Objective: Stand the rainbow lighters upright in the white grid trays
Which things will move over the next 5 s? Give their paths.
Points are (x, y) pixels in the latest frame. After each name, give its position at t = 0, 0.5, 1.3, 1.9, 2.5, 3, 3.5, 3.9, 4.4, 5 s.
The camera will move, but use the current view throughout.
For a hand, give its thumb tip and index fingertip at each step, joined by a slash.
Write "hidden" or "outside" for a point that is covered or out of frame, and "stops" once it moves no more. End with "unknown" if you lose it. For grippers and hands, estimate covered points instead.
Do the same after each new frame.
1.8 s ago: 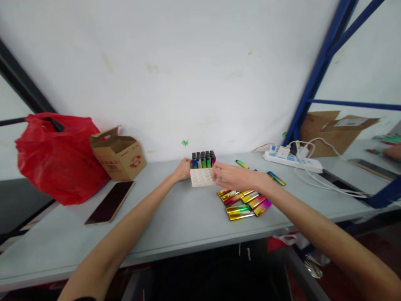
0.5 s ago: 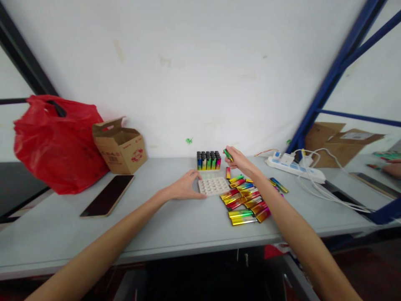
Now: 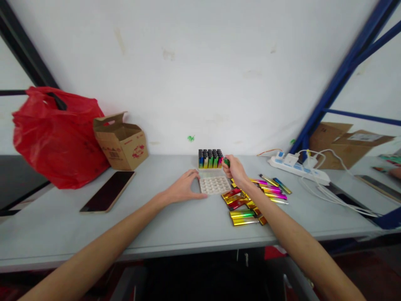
blue-green-gold lighter: (226, 162) (215, 173) (203, 172) (201, 171) (201, 171) (201, 171) (201, 171) (201, 171) hidden hidden
red-gold lighter: hidden hidden hidden (230, 164) (226, 161) (219, 165) (209, 174) (203, 175) stops
green-gold lighter: (240, 178) (240, 178) (240, 178) (240, 178) (240, 178) (240, 178) (240, 178) (240, 178) (235, 176) (231, 159)
right hand: (223, 152)/(227, 166) (208, 166)/(209, 171) (209, 168)/(208, 164) (229, 166)/(227, 162) (217, 156)/(224, 168) (211, 162)/(216, 171) (202, 175)/(209, 179) (205, 173)/(210, 175) (240, 179)/(239, 178) (230, 151)/(230, 157)

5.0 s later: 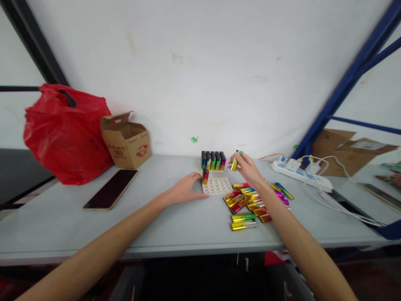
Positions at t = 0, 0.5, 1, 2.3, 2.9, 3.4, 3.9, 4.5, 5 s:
white grid tray: (217, 186) (217, 186) (217, 186) (218, 185) (204, 182) (204, 187) (211, 184) stops
green-gold lighter: (236, 161) (225, 170) (219, 175) (206, 180) (192, 176) (190, 182) (199, 179) (203, 180) (204, 179)
red-gold lighter: hidden hidden hidden hidden hidden hidden (229, 176) (229, 163) (220, 161)
pile of rainbow lighters: (252, 203) (252, 203) (252, 203) (252, 203) (245, 191) stops
left hand: (209, 196)/(205, 182) (209, 196)/(206, 182) (210, 196)/(206, 182) (209, 195)/(205, 182) (194, 191)/(192, 177) (192, 199)/(190, 181) (202, 196)/(198, 181) (206, 196)/(202, 182) (207, 195)/(203, 181)
right hand: (234, 153)/(234, 159) (218, 166)/(225, 176) (213, 169)/(220, 177) (263, 193)/(259, 179) (242, 200)/(240, 182) (238, 194)/(238, 177) (233, 179)/(225, 174) (229, 163)/(226, 163) (220, 152)/(219, 161)

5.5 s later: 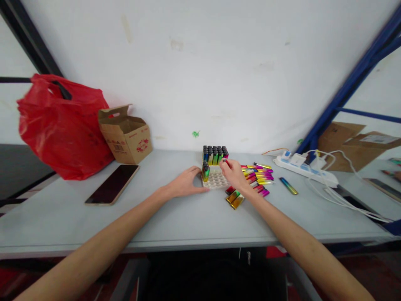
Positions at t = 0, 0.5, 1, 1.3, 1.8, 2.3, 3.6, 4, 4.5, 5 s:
red-gold lighter: (226, 162) (216, 175) (211, 175) (207, 177) (207, 177) (207, 177) (207, 177) (207, 177) hidden hidden
pink-red-gold lighter: hidden (239, 167) (239, 167) (239, 167) (238, 166) (239, 156) (225, 164) (214, 176) (208, 179) (207, 177)
left hand: (209, 190)/(205, 177) (210, 191)/(205, 177) (209, 191)/(205, 177) (210, 190)/(206, 177) (210, 191)/(205, 177) (210, 191)/(205, 177) (207, 190)/(207, 176) (205, 187)/(206, 176) (203, 181)/(206, 177) (194, 180)/(206, 176)
right hand: (219, 160)/(225, 170) (209, 169)/(220, 177) (205, 177)/(211, 179) (203, 181)/(210, 181) (238, 165)/(235, 165) (235, 154)/(237, 153) (219, 161)/(224, 170) (211, 173)/(215, 179) (206, 179)/(211, 181) (215, 172)/(219, 177)

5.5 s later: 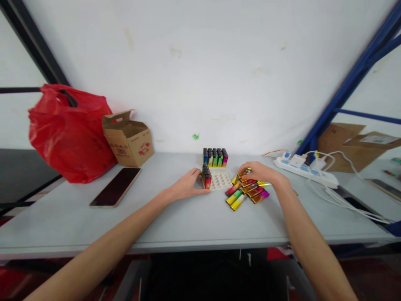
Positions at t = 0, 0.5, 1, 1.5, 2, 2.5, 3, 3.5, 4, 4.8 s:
silver-gold lighter: (245, 172) (237, 157) (236, 156) (238, 158) (236, 157) (234, 157) (234, 158) (233, 157) (226, 159) (208, 166)
left hand: (211, 192)/(206, 178) (209, 191)/(205, 177) (209, 192)/(205, 177) (209, 191)/(205, 177) (206, 190)/(204, 174) (204, 191)/(201, 174) (204, 192)/(201, 173) (203, 194)/(201, 174) (202, 194)/(200, 174) (208, 190)/(202, 173)
right hand: (243, 177)/(240, 175) (233, 159)/(235, 157) (235, 151)/(232, 158) (232, 154)/(238, 167) (230, 154)/(236, 167) (230, 155)/(235, 166) (228, 155)/(232, 165) (227, 153)/(228, 163) (224, 152)/(217, 158) (206, 167)/(210, 169)

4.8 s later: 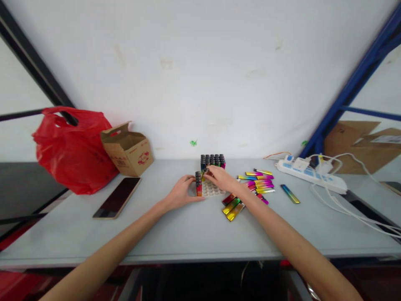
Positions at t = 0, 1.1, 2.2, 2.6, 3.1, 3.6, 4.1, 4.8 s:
silver-gold lighter: hidden (236, 182) (220, 164) (219, 169) (217, 170) (213, 178) (203, 179) (203, 182)
blue-gold lighter: hidden hidden (245, 181) (245, 181) (245, 181) (245, 181) (245, 181) (240, 174)
right hand: (203, 175)/(207, 177) (237, 183)/(231, 182) (217, 161)/(219, 167) (214, 168)/(222, 178) (211, 170)/(220, 178) (205, 174)/(215, 180) (198, 181)/(206, 184) (236, 175)/(233, 174)

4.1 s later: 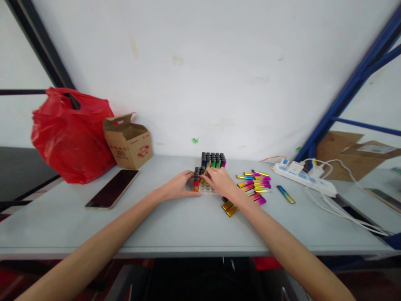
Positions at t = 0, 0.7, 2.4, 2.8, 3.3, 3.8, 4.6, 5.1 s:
blue-gold lighter: (245, 177) (241, 171) (222, 169) (208, 178) (204, 178) stops
magenta-gold lighter: (261, 173) (261, 173) (261, 173) (261, 173) (261, 173) (249, 172) (226, 165) (222, 168)
right hand: (198, 177)/(206, 180) (235, 174)/(232, 173) (214, 168)/(217, 176) (207, 173)/(214, 181) (199, 180)/(206, 183) (249, 172)/(244, 169) (226, 165)/(229, 163) (214, 167)/(220, 174)

